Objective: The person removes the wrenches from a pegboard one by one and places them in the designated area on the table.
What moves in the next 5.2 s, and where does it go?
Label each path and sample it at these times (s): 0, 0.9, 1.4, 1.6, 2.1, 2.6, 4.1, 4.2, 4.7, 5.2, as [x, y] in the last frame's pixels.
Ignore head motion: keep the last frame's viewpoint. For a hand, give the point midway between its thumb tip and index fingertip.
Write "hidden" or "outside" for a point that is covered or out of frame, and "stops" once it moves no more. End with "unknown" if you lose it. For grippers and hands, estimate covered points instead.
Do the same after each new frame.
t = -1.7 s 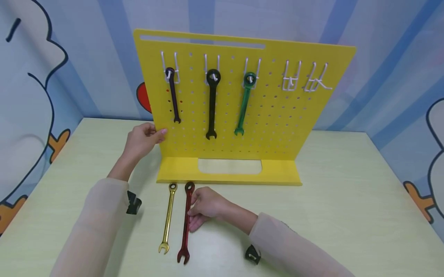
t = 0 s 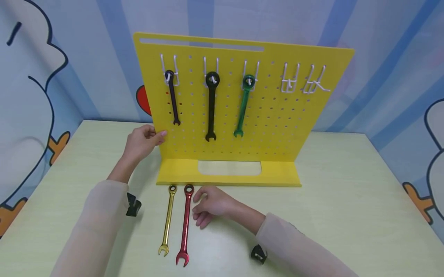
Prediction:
right hand: [194, 202] [199, 200] [204, 193] [207, 187] [219, 162] [233, 137] [244, 112] stops

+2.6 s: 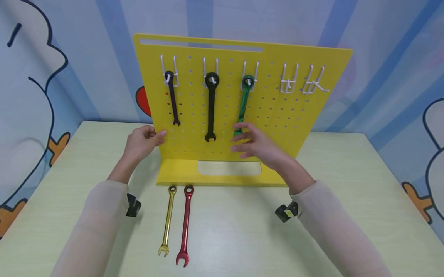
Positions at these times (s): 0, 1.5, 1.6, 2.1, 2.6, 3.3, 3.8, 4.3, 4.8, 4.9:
green wrench: [243, 106] [243, 106] [243, 106] [244, 109] [245, 112] [246, 115] [246, 115] [248, 116] stops
right hand: [232, 137] [243, 112] [243, 112] [243, 112] [244, 113] [245, 113] [244, 114] [246, 115] stops

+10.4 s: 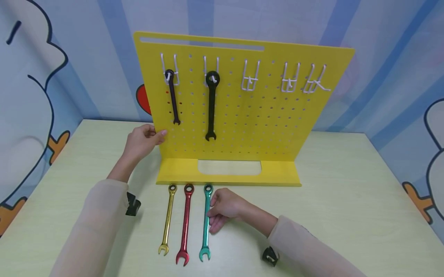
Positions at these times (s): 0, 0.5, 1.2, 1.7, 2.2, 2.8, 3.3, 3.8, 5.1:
right hand: [209, 206] [209, 205] [209, 203] [210, 198] [215, 181] [218, 155] [221, 132] [221, 124] [215, 113]

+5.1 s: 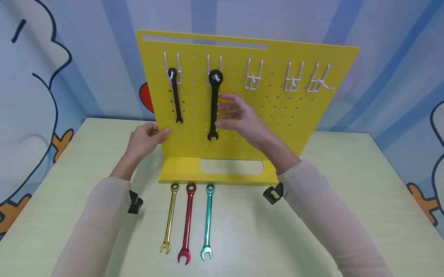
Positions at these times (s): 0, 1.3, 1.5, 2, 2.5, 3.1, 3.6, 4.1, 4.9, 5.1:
large black wrench: [214, 105] [217, 114] [218, 114] [219, 114] [219, 115] [219, 115] [221, 115] [222, 117] [224, 121] [224, 122]
right hand: [218, 112] [217, 112] [217, 113] [218, 113] [219, 112] [219, 111] [222, 112] [222, 114] [224, 118] [224, 119]

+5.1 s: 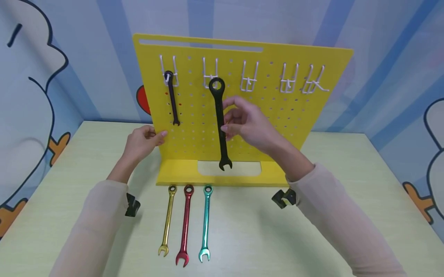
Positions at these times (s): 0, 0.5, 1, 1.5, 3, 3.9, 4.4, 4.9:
large black wrench: [221, 124] [221, 132] [224, 151] [228, 170] [231, 202] [228, 219] [227, 224] [228, 228]
right hand: [221, 121] [221, 128] [225, 144] [228, 160] [230, 186] [228, 201] [227, 205] [227, 209]

